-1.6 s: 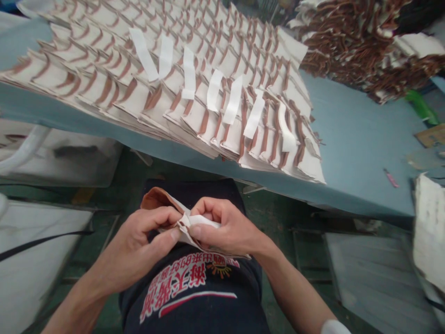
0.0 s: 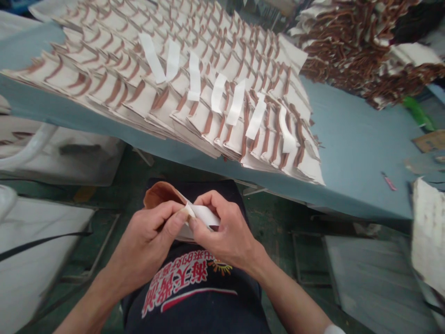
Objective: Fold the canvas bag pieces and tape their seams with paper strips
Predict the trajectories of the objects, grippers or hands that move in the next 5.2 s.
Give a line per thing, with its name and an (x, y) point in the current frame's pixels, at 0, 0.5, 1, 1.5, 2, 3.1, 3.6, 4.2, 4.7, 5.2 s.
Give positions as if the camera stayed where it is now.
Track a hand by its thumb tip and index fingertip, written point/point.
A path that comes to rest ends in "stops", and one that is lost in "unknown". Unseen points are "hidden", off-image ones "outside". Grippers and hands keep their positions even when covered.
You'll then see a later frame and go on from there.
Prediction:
cream canvas piece with brown lining: (177, 210) (180, 215) (184, 222) (175, 213) (177, 211) (187, 222) (185, 225) stops
white paper strip: (204, 215) (204, 213) (205, 210) (203, 218) (207, 224) (191, 205) (187, 206) (183, 204) stops
left hand: (188, 208)/(188, 229) (194, 218)/(193, 227) (194, 205)/(192, 217) (188, 215)/(193, 220) (192, 211)/(194, 218) (181, 204)/(181, 219) (185, 206)/(176, 224) (183, 204)/(170, 223) (182, 209)/(180, 214) (183, 210)/(187, 210)
right hand: (189, 221)/(195, 214) (198, 225)/(190, 211) (191, 206)/(201, 217) (189, 218)/(189, 223) (192, 217)/(192, 222) (199, 197)/(194, 200) (197, 196)/(190, 198) (191, 194)/(180, 197) (189, 195)/(177, 199) (191, 197)/(182, 198)

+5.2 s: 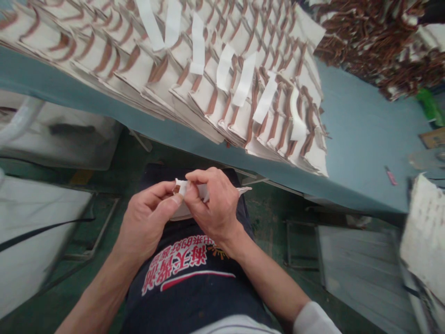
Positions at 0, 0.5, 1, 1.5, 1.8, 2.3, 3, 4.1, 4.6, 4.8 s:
cream canvas piece with brown lining: (182, 210) (178, 201) (178, 213) (181, 205) (177, 204) (181, 202) (185, 199) (193, 222) (195, 222) (197, 222)
white paper strip: (184, 187) (187, 191) (182, 195) (191, 195) (193, 201) (197, 198) (194, 207) (182, 236) (185, 233) (185, 232)
left hand: (182, 195)/(186, 196) (186, 199)/(189, 207) (174, 199)/(179, 210) (179, 187)/(177, 197) (170, 184)/(168, 194) (186, 191)/(181, 208) (178, 193)/(182, 209) (176, 205)/(178, 216) (172, 207)/(185, 209) (166, 209)/(190, 210)
right hand: (191, 181)/(182, 182) (190, 185)/(185, 179) (184, 181)/(175, 184) (183, 186)/(191, 183) (211, 216)/(219, 222) (185, 199)/(197, 193) (169, 207)/(162, 176) (188, 210)/(202, 214) (193, 208)/(199, 214) (195, 209)/(195, 217)

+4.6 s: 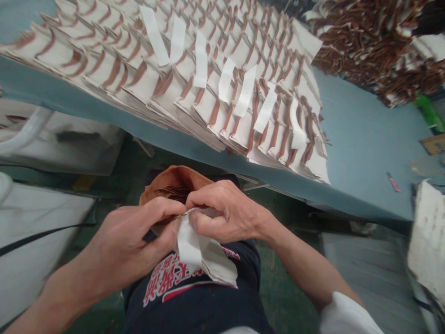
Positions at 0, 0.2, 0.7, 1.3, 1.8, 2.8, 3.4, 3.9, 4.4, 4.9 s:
cream canvas piece with brown lining: (198, 232) (200, 232) (199, 236) (197, 237) (194, 224) (207, 241) (221, 246) (224, 252) (219, 248) (207, 211)
white paper strip: (188, 244) (188, 243) (181, 246) (176, 250) (194, 254) (193, 259) (206, 268) (206, 268) (204, 260) (199, 224)
left hand: (175, 217)/(188, 219) (169, 219)/(193, 220) (174, 221)/(184, 223) (170, 225)/(183, 223) (181, 224)/(177, 241) (191, 225)/(169, 248) (189, 235)/(177, 261) unknown
right hand: (196, 218)/(202, 224) (198, 220)/(198, 227) (186, 218)/(185, 230) (175, 224)/(193, 234) (195, 227)/(197, 229) (197, 234)/(201, 239) (202, 237)/(200, 232) (181, 264)/(208, 236) (184, 242)/(204, 227) (194, 180)/(196, 189)

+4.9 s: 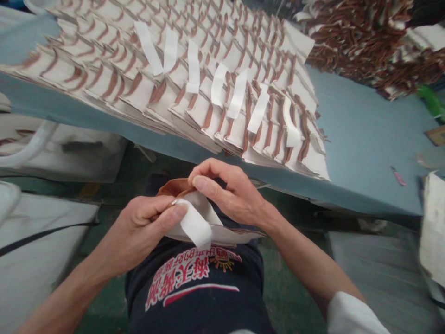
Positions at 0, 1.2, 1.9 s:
cream canvas piece with brown lining: (202, 212) (185, 217) (186, 218)
white paper strip: (195, 225) (194, 203) (192, 204)
left hand: (186, 208)/(181, 234) (177, 193)/(178, 212) (188, 202)/(178, 208)
right hand: (186, 182)/(190, 191) (194, 207)/(199, 205) (190, 208)/(197, 209)

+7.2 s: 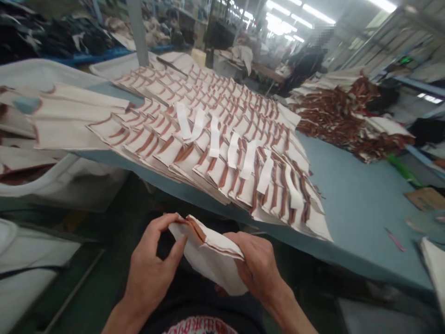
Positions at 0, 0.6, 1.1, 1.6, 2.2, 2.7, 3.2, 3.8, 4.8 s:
cream canvas piece with brown lining: (210, 254) (227, 265) (208, 261) (199, 280) (203, 282) (207, 276) (203, 275) (206, 275) (196, 272)
left hand: (182, 233)/(178, 218) (200, 249)/(208, 241) (200, 263)/(207, 272) (200, 294)/(198, 312) (210, 293)/(203, 309) (216, 289)/(213, 305) (209, 290)/(212, 306) (211, 277)/(206, 305) (207, 280)/(198, 310)
right hand: (232, 248)/(219, 244) (240, 263)/(225, 267) (219, 274)/(219, 266) (203, 318)/(212, 293) (210, 315)/(215, 288) (211, 292)/(220, 298) (213, 278)/(225, 296) (210, 279)/(221, 288) (207, 289)/(210, 289)

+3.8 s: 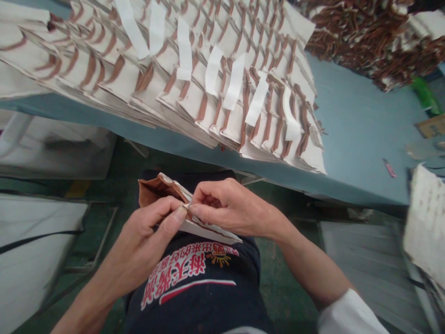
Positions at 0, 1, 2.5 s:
cream canvas piece with brown lining: (182, 208) (175, 208) (161, 207)
left hand: (186, 208)/(186, 231) (186, 212)/(182, 236) (168, 204)/(168, 228)
right hand: (187, 211)/(199, 217) (189, 220)/(192, 220) (163, 220)/(178, 215)

